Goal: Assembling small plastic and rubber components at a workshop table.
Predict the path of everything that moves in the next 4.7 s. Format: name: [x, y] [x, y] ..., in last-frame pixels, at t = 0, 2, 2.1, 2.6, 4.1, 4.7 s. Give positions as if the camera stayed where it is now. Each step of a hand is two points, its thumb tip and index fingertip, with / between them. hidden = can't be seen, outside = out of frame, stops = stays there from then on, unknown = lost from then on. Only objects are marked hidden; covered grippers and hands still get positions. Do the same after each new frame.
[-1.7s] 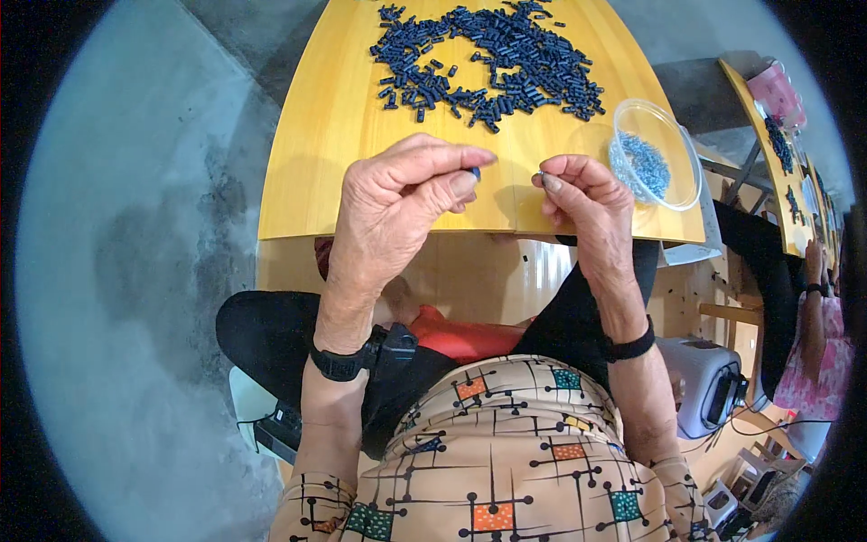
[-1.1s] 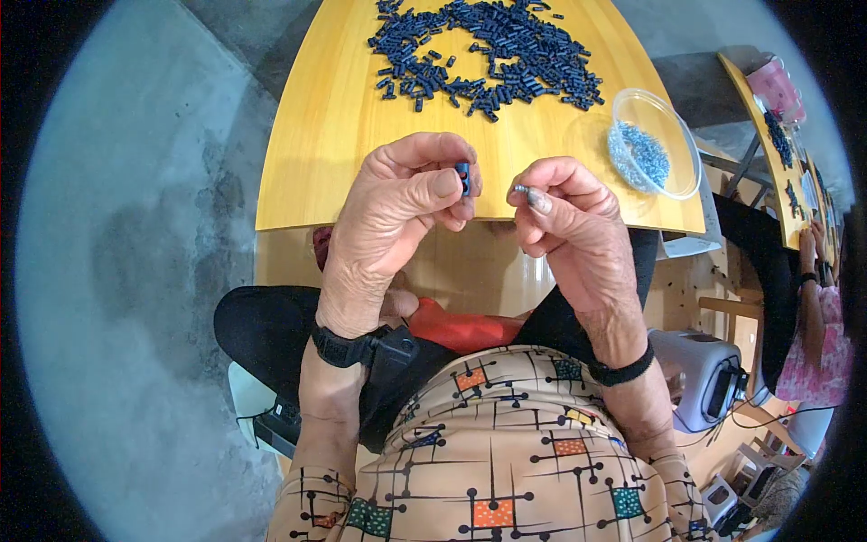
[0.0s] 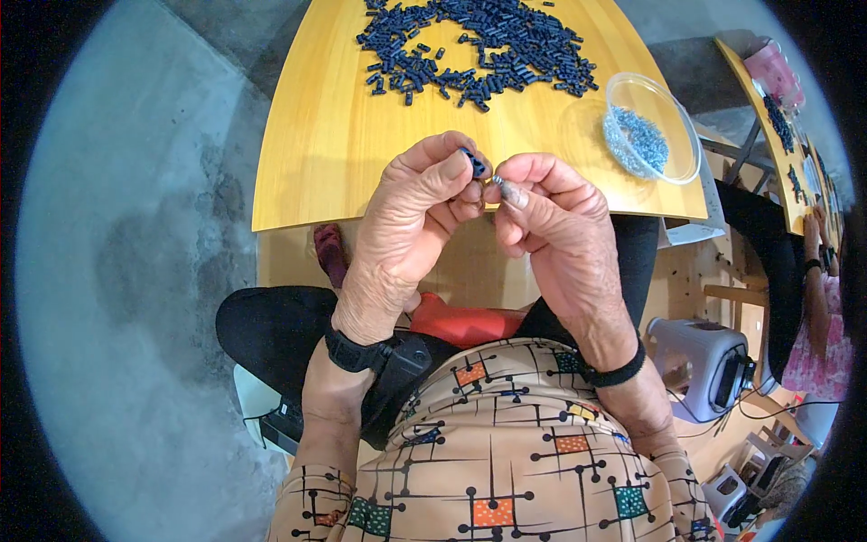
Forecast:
dark blue plastic housing: [474, 164] [495, 171] [495, 172] [497, 170] [495, 169] [490, 168]
small metal spring: [497, 180] [504, 179] [506, 180] [512, 181] [517, 187] [516, 188]
left hand: [453, 160]/[467, 144] [477, 171]/[487, 154] [481, 173]/[486, 155] stops
right hand: [512, 188]/[500, 171] [517, 184]/[508, 174] [519, 184]/[508, 172] stops

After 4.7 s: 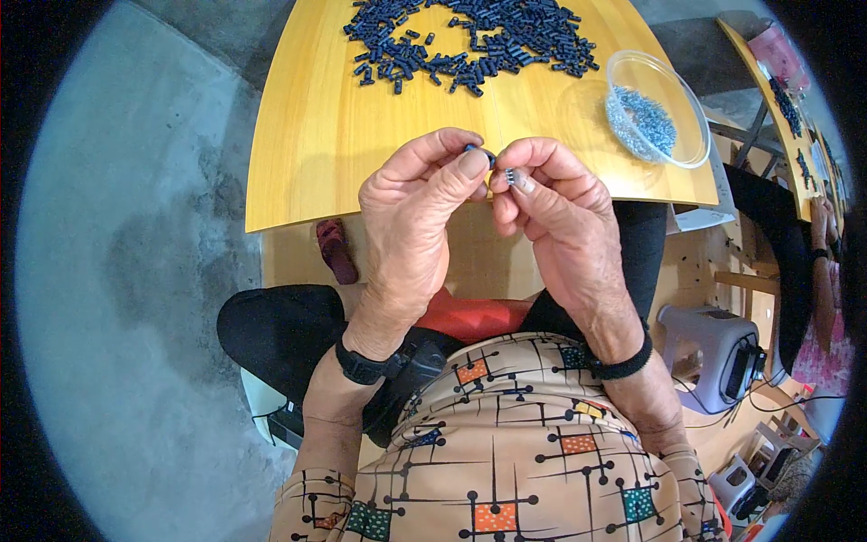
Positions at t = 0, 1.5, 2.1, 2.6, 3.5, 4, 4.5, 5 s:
dark blue plastic housing: [482, 156] [495, 178] [501, 178] [501, 176] [507, 184] [518, 185] [508, 171] [512, 173]
left hand: [476, 162]/[472, 139] [484, 182]/[487, 158] [482, 174]/[489, 158] [491, 179]/[494, 158] [496, 187]/[494, 162] [506, 190]/[510, 166] [486, 168]/[498, 152] [497, 175]/[505, 156]
right hand: [521, 173]/[500, 161] [513, 189]/[503, 153] [522, 186]/[513, 154] [524, 187]/[515, 154] [526, 187]/[513, 157] [523, 188]/[512, 153] [521, 180]/[508, 146] [523, 187]/[514, 151]

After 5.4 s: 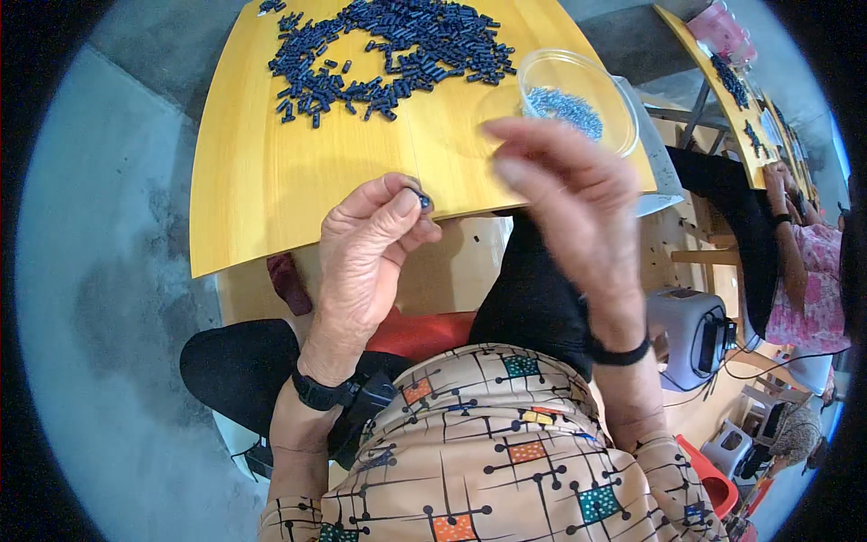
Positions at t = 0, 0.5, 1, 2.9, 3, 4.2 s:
dark blue plastic housing: [421, 201] [351, 164] [310, 156] [349, 173] [349, 174] [370, 200]
small metal spring: [425, 202] [354, 165] [313, 155] hidden hidden hidden
small dark plastic plunger: hidden hidden [386, 110] [367, 184] [367, 184] [393, 197]
left hand: [399, 200]/[407, 183] [330, 168]/[340, 152] [293, 160]/[300, 145] [337, 178]/[340, 157] [338, 179]/[341, 157] [373, 209]/[360, 194]
right hand: [504, 166]/[497, 139] [562, 111]/[559, 101] [399, 114]/[395, 104] [375, 189]/[375, 175] [375, 190]/[376, 176] [410, 189]/[399, 197]

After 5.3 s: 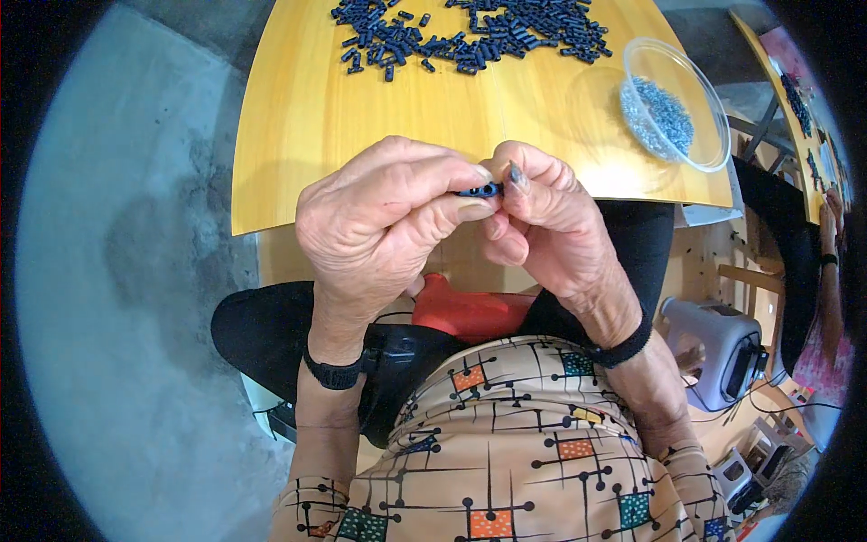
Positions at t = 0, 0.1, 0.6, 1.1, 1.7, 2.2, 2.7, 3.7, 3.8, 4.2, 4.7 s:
dark blue plastic housing: [475, 191] [478, 197] [485, 203] [480, 194] [509, 155] [491, 160] [505, 173] [524, 199] [537, 211] [518, 231] [511, 227]
small dark plastic plunger: [497, 190] [497, 195] [501, 202] [497, 196] [533, 167] hidden hidden hidden hidden hidden hidden
left hand: [481, 205]/[462, 175] [483, 211]/[465, 176] [465, 213]/[475, 172] [471, 209]/[476, 168] [492, 183]/[509, 187] [481, 163]/[510, 175] [505, 191]/[524, 185] [512, 193]/[536, 226] [529, 215]/[543, 244] [470, 214]/[525, 257] [470, 208]/[489, 253]
right hand: [515, 167]/[507, 193] [517, 177]/[503, 197] [517, 196]/[470, 188] [518, 187]/[461, 177] [552, 157]/[486, 142] [521, 186]/[486, 149] [528, 228]/[466, 162] [501, 281]/[473, 195] [522, 303]/[490, 224] [495, 281]/[491, 212] [524, 251]/[509, 219]

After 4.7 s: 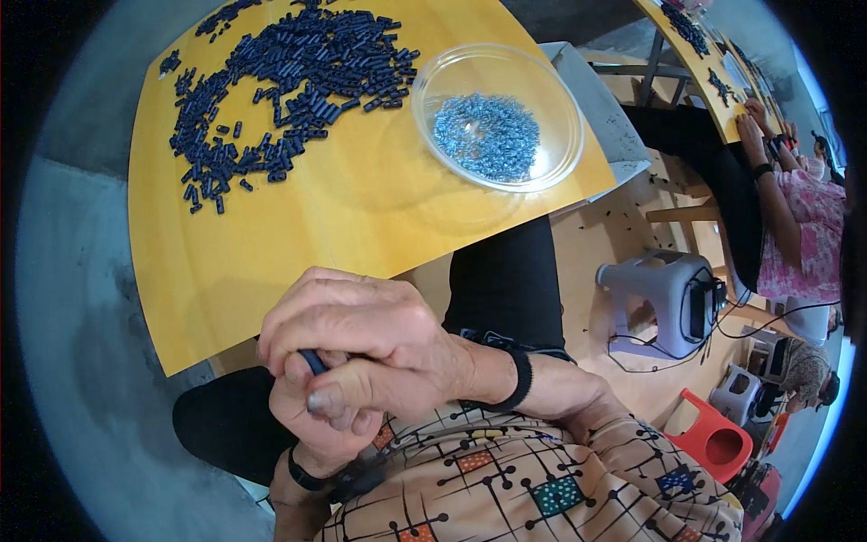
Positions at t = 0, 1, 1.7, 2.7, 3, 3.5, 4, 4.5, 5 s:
dark blue plastic housing: [219, 205] [219, 205] hidden [287, 215] [327, 221] [349, 231] [326, 241] [280, 273] [269, 290]
small metal spring: hidden hidden hidden hidden [494, 106] [487, 113] [370, 224] [303, 267] [294, 274]
left hand: [283, 352]/[318, 375] [234, 217]/[232, 202] [228, 201]/[221, 197] [279, 223]/[289, 204] [317, 229]/[329, 212] [339, 243]/[349, 218] [305, 261]/[324, 224] [268, 293]/[275, 261] [259, 309]/[262, 277]
right hand: [305, 401]/[297, 368] [640, 132]/[645, 115] [500, 229]/[487, 197] [498, 110]/[492, 108] [505, 102]/[494, 94] [492, 122]/[476, 100] [388, 210]/[348, 200] [313, 261]/[288, 256] [302, 277]/[281, 259]

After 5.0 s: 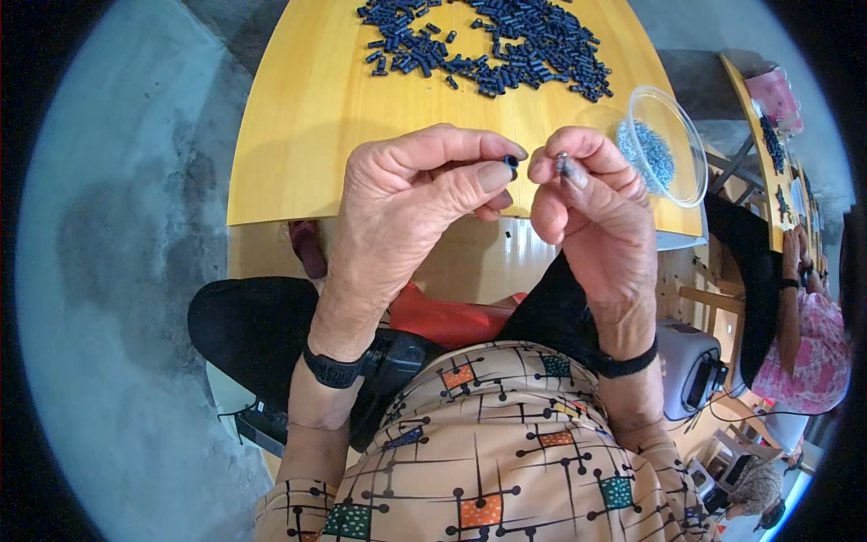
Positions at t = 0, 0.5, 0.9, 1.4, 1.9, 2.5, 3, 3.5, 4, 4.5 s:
dark blue plastic housing: [509, 165] [513, 175] [522, 191] [530, 205] [529, 197] [520, 189] [517, 192] [469, 161] [421, 127] [416, 124]
small metal spring: [562, 163] [543, 180] [532, 194] hidden hidden [528, 189] [492, 165] [457, 144] [425, 127] [418, 123]
left hand: [500, 174]/[509, 151] [506, 179]/[512, 160] [511, 192]/[517, 177] [518, 203]/[525, 191] [520, 191]/[524, 178] [508, 182]/[515, 176] [508, 182]/[513, 180] [453, 150]/[467, 148] [406, 121]/[417, 117] [402, 120]/[415, 117]
right hand: [577, 168]/[551, 146] [557, 179]/[534, 145] [549, 190]/[528, 157] [543, 202]/[527, 166] [536, 189]/[517, 154] [534, 189]/[507, 157] [514, 192]/[502, 159] [475, 156]/[456, 141] [469, 86]/[466, 70] [474, 100]/[473, 91]

